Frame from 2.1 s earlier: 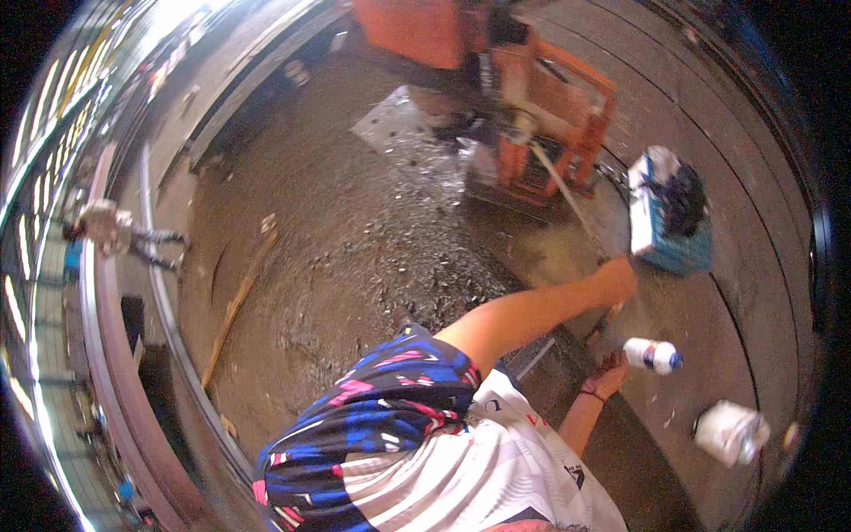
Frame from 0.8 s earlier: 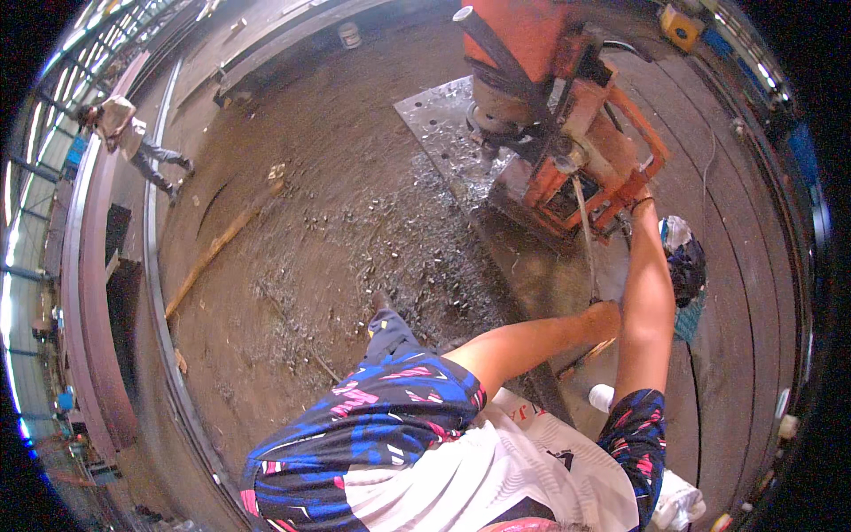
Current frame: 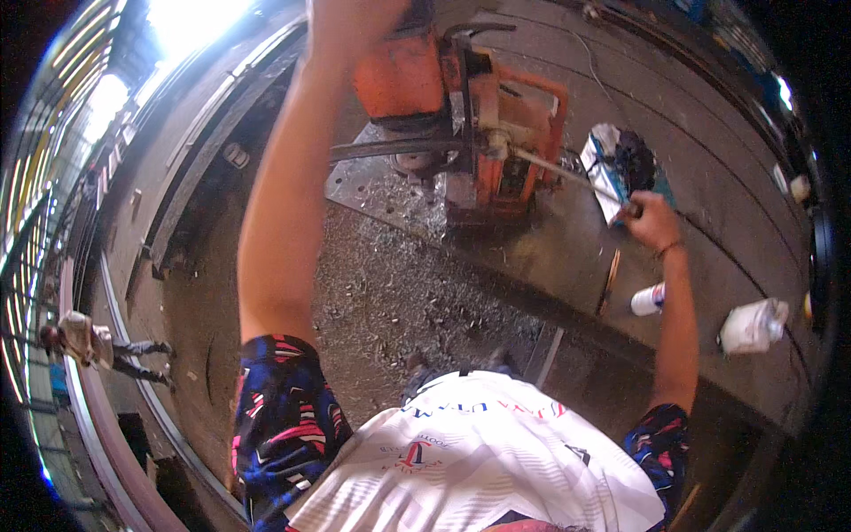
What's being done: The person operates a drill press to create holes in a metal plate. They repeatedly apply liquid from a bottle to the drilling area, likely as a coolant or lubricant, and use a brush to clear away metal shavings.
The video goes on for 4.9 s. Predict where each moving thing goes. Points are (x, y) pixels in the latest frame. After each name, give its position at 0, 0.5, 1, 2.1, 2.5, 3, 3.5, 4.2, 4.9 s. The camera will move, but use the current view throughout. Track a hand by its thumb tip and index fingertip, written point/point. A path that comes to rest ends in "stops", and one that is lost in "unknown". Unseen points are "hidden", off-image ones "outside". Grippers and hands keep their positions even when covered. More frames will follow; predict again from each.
wooden-handled brush: (609, 281) (609, 281) (609, 281) (609, 281) (609, 281) (583, 281) (303, 251) (303, 204) (382, 202)
metal drill feed lever with black grip: (572, 176) (586, 169) (564, 210) (603, 187) (590, 192) (593, 189) (613, 194) (641, 215) (590, 238)
left hand: outside outside outside outside (604, 303)/(601, 284) (565, 297)/(568, 280) (306, 261)/(301, 271) (308, 219)/(307, 227) (377, 217)/(374, 219)
right hand: (622, 216)/(633, 210) (645, 212)/(654, 203) (614, 275)/(630, 265) (650, 229)/(663, 221) (641, 230)/(655, 228) (637, 228)/(654, 223) (655, 231)/(667, 217) (668, 252)/(684, 242) (603, 301)/(622, 305)

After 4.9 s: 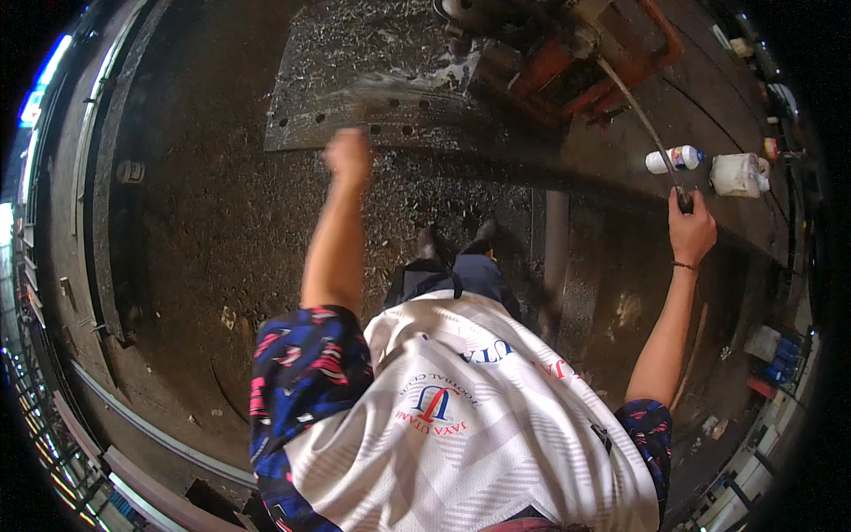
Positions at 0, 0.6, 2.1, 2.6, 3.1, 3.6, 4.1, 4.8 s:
wooden-handled brush: (356, 120) (451, 103) (376, 95) (445, 104) (338, 97) (499, 110) (528, 146) (619, 152)
metal drill feed lever with black grip: (648, 126) (646, 128) (645, 129) (645, 127) (642, 129) (643, 128) (629, 131) (638, 138)
left hand: (354, 141)/(350, 145) (429, 137)/(436, 109) (362, 127)/(363, 124) (425, 137)/(428, 114) (346, 130)/(354, 130) (501, 114)/(495, 130) (522, 157)/(506, 154) (608, 180)/(611, 150)
right hand: (676, 191)/(689, 193) (674, 189)/(687, 195) (674, 196)/(688, 202) (673, 189)/(686, 195) (672, 194)/(686, 201) (671, 190)/(687, 196) (663, 198)/(682, 205) (657, 202)/(674, 204)

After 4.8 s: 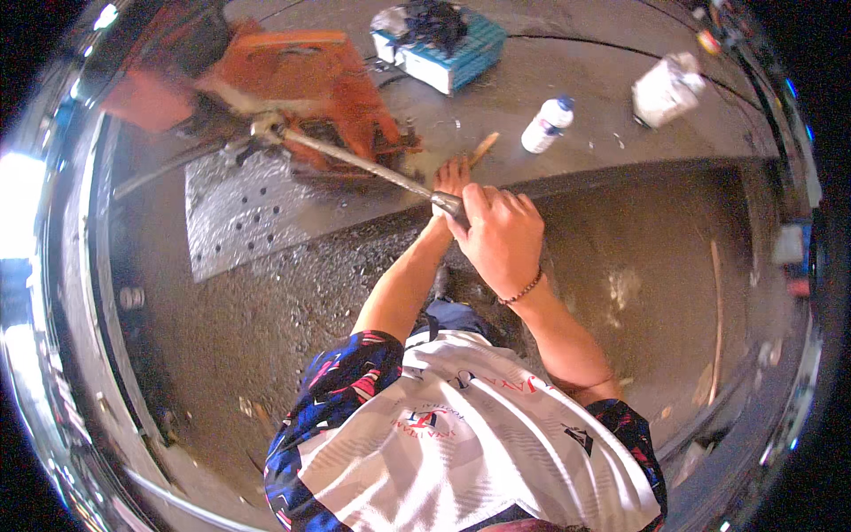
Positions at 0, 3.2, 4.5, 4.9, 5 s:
orange magnetic drill press: (246, 93) hidden (306, 179) (290, 162) (282, 152)

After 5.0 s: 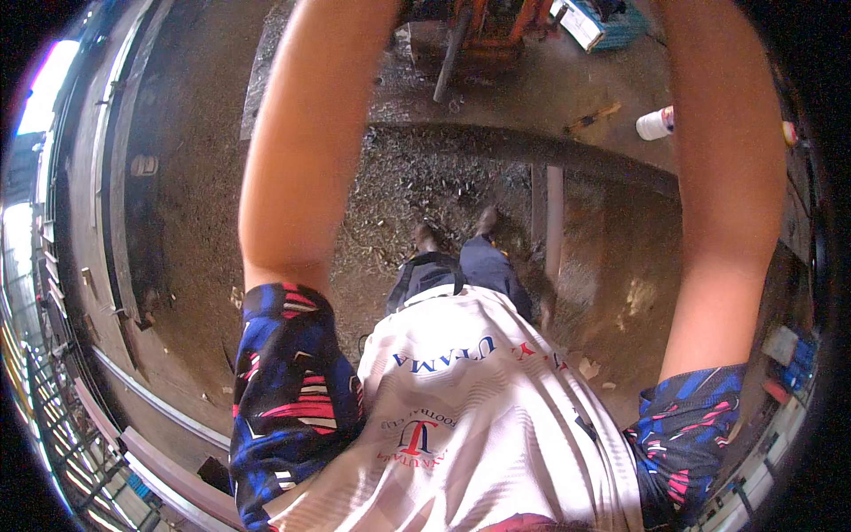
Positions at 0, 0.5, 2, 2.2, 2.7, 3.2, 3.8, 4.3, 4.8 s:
metal drill feed lever with black grip: hidden hidden hidden hidden hidden hidden outside outside (615, 10)
orange magnetic drill press: (450, 16) outside stops

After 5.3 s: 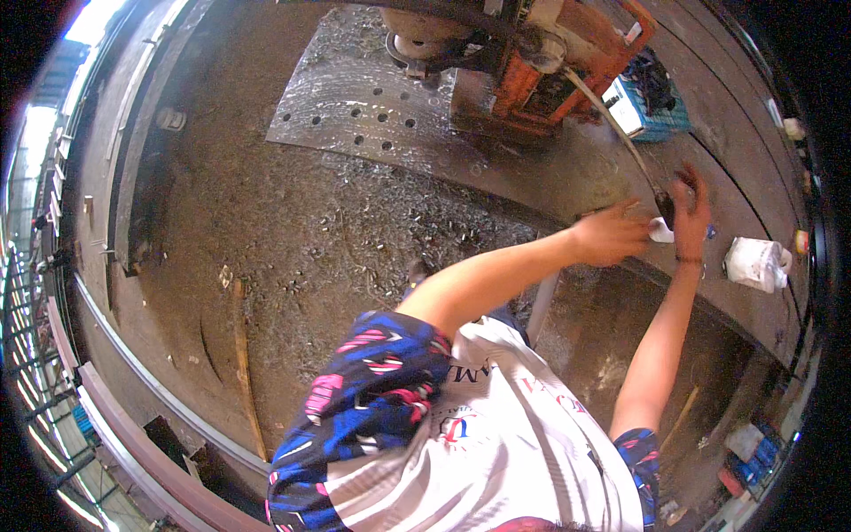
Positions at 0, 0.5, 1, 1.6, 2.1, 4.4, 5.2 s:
metal drill feed lever with black grip: (622, 137) (584, 146) (572, 151) (582, 131) (631, 120) (570, 1) (570, 1)
orange magnetic drill press: (512, 47) (512, 47) (512, 47) (512, 47) (512, 47) (497, 44) (539, 41)
left hand: (625, 244)/(639, 234) (427, 109)/(385, 98) (373, 103)/(350, 108) (131, 63)/outside (222, 57)/(257, 44) unknown
right hand: (684, 189)/(688, 177) (588, 193)/(602, 182) (569, 187)/(580, 182) (632, 178)/(626, 178) (710, 94)/(670, 60) unknown

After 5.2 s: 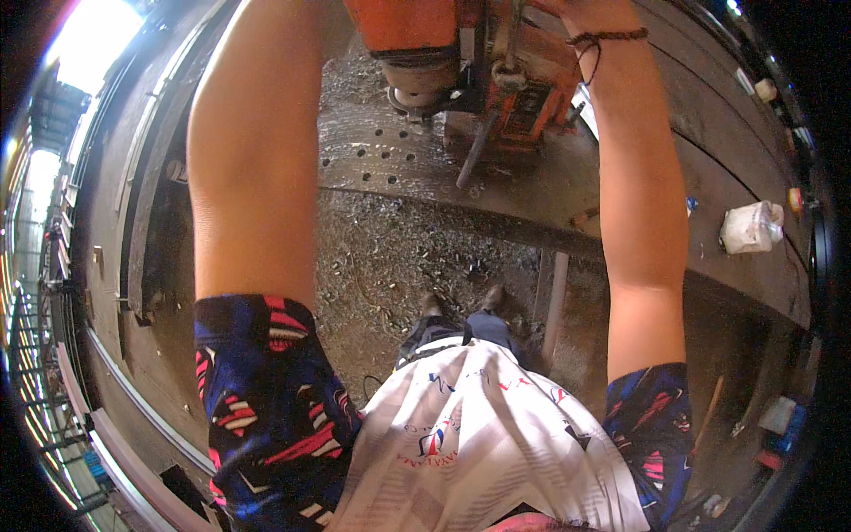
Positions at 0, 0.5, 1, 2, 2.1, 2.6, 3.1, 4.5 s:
metal drill feed lever with black grip: (513, 27) (513, 27) (513, 27) (484, 16) (484, 17) (411, 33) (408, 24) (627, 115)
orange magnetic drill press: (479, 60) (478, 59) (514, 67) (477, 62) stops

